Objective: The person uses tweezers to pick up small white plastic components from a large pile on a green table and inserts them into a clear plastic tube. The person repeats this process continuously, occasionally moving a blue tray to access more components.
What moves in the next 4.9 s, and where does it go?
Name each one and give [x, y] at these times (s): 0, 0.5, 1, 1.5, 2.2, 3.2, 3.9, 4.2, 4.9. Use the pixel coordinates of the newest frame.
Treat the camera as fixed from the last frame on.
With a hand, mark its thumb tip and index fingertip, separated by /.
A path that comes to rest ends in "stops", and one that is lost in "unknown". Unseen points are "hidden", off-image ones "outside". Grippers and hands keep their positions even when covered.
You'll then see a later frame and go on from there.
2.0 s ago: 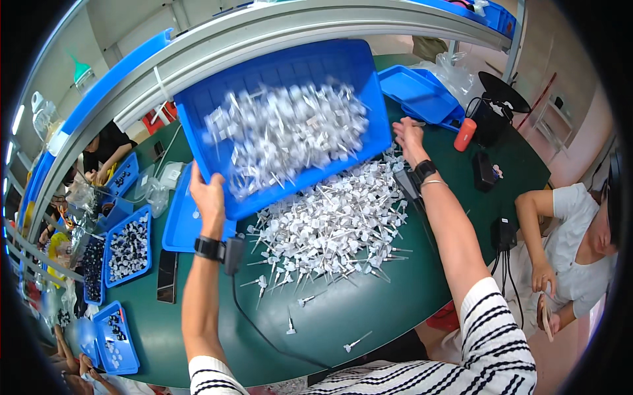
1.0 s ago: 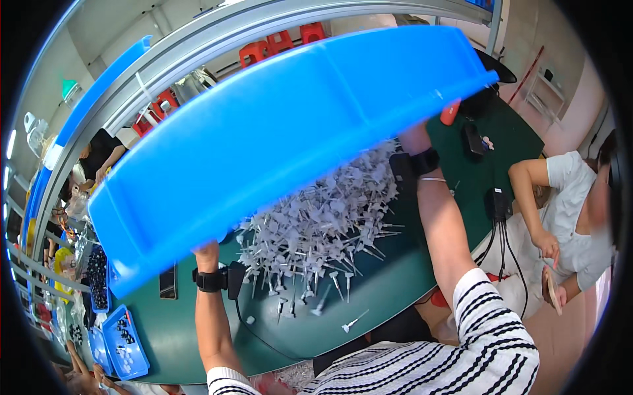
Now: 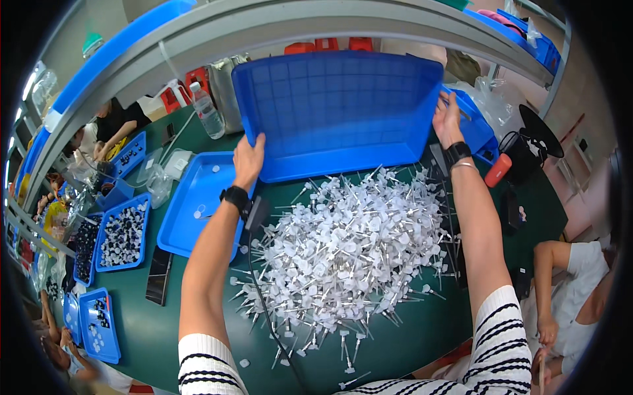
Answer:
large blue plastic bin: [338, 116] [350, 123] stops
metal tweezers: [447, 102] [485, 123] [504, 358] [353, 356] [379, 365] [368, 370] [371, 369] [375, 368] [381, 358]
small white plastic cap: [243, 363] [243, 363] [243, 363] [244, 357] hidden hidden [208, 237] stops
white plastic component with stem: hidden hidden [206, 286] [206, 286] [206, 286] [206, 286] [206, 277] [189, 297] [230, 328]
left hand: [263, 137]/[258, 139] [265, 138]/[252, 133] [213, 345]/[213, 331] [250, 354]/[243, 347] [159, 348]/[160, 342] [198, 234]/[199, 226] [206, 271]/[203, 272] [201, 289]/[194, 283] [237, 318]/[241, 307]
right hand: [453, 94]/[437, 92] [473, 108]/[467, 105] [477, 368]/[441, 351] [340, 363]/[335, 366] [363, 366]/[356, 366] [346, 371]/[348, 367] [351, 370]/[351, 366] [354, 369]/[355, 366] [359, 364]/[358, 361]

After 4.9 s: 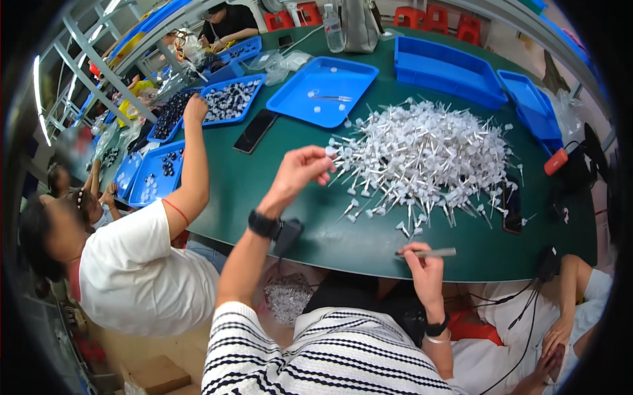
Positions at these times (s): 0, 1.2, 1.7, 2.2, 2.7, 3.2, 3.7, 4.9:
metal tweezers: [427, 254] [439, 263] [435, 263] [436, 262] [435, 263] [435, 264] [434, 262] [429, 259]
white plastic component with stem: [330, 151] [403, 246] stops
left hand: [329, 161]/[334, 157] [394, 255]/[394, 242] stops
right hand: [408, 251]/[406, 251] [424, 255]/[417, 246] [418, 252]/[413, 246] [419, 251]/[414, 245] [419, 251]/[412, 247] [418, 251]/[411, 248] [416, 251]/[409, 245] [409, 248]/[406, 244]

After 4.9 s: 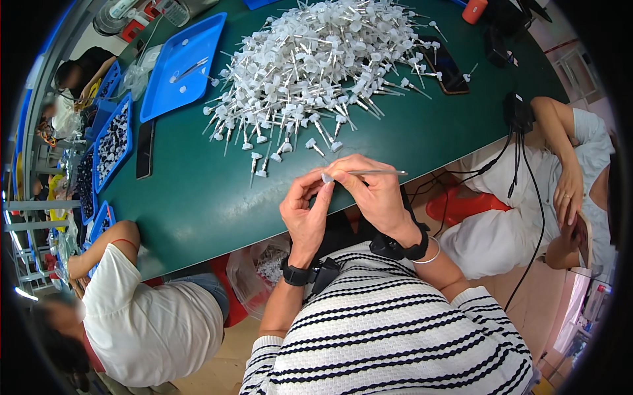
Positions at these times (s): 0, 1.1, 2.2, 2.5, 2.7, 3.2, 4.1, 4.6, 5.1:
metal tweezers: [369, 173] [378, 174] [362, 162] [375, 157] [379, 164] [358, 174] [341, 202] [369, 165] [374, 174]
white plastic component with stem: [326, 178] [327, 176] [321, 177] [318, 177] [316, 177] [300, 176] [297, 210] hidden hidden
white plastic component with stem: [255, 157] [255, 157] [255, 157] [255, 157] [255, 157] [255, 157] [255, 157] [255, 157] [298, 183]
left hand: [329, 186]/[323, 172] [330, 185]/[322, 174] [324, 184]/[317, 166] [322, 186]/[315, 165] [321, 185]/[315, 165] [293, 181]/[303, 162] [299, 217]/[295, 196] [246, 170]/[242, 167] [301, 190]/[294, 185]
right hand: [337, 173]/[332, 170] [348, 172]/[339, 169] [332, 167]/[336, 174] [344, 162]/[342, 165] [349, 167]/[344, 168] [334, 187]/[334, 187] [327, 206]/[322, 196] [348, 173]/[353, 169] [345, 179]/[332, 174]

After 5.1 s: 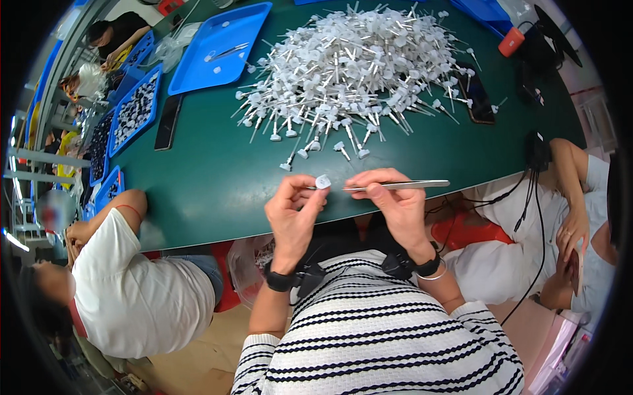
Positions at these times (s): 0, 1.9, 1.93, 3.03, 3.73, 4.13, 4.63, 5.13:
metal tweezers: [398, 186] [398, 187] [398, 187] [398, 193] [383, 192] [394, 190] [393, 196] [393, 199]
white plastic component with stem: [322, 182] [349, 179] [349, 179] hidden [347, 181] stops
left hand: [323, 189]/[317, 182] [351, 188]/[344, 175] [351, 189]/[345, 175] unknown

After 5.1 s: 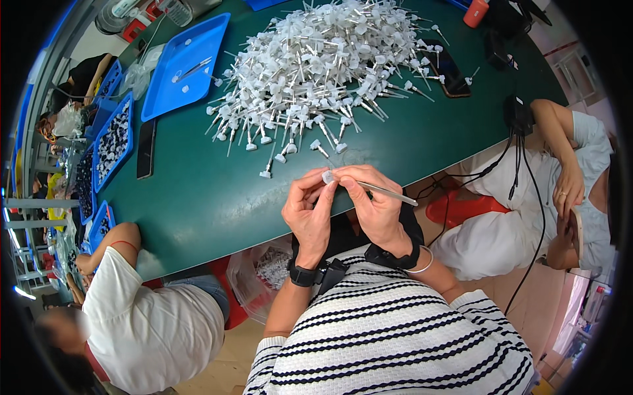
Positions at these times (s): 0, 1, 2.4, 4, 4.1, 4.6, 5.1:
metal tweezers: [377, 190] [373, 169] [389, 168] [375, 180] stops
white plastic component with stem: [265, 174] [265, 174] [265, 174] [326, 179] stops
left hand: [332, 184]/[322, 174] [332, 186]/[324, 170] [255, 228]/[243, 212] [329, 189]/[323, 171] stops
right hand: [344, 179]/[342, 173] [341, 171]/[338, 169] [361, 168]/[354, 161] [339, 178]/[335, 171] stops

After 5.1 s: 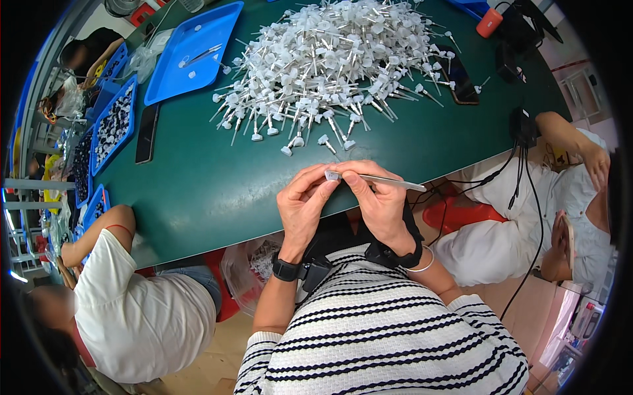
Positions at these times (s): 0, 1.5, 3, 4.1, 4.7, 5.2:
metal tweezers: [382, 181] [384, 171] [377, 174] [382, 166] [408, 158] [409, 154]
white plastic component with stem: [332, 176] [329, 173] [330, 177] [327, 174] [267, 281] hidden
left hand: [333, 184]/[330, 166] [332, 183]/[327, 164] [332, 185]/[328, 168] [329, 183]/[322, 164] [267, 287]/[261, 268] [330, 148]/[318, 150]
right hand: [344, 175]/[341, 168] [346, 172]/[342, 167] [345, 172]/[344, 169] [349, 167]/[348, 164] [379, 155]/[376, 152] [381, 150]/[381, 148]

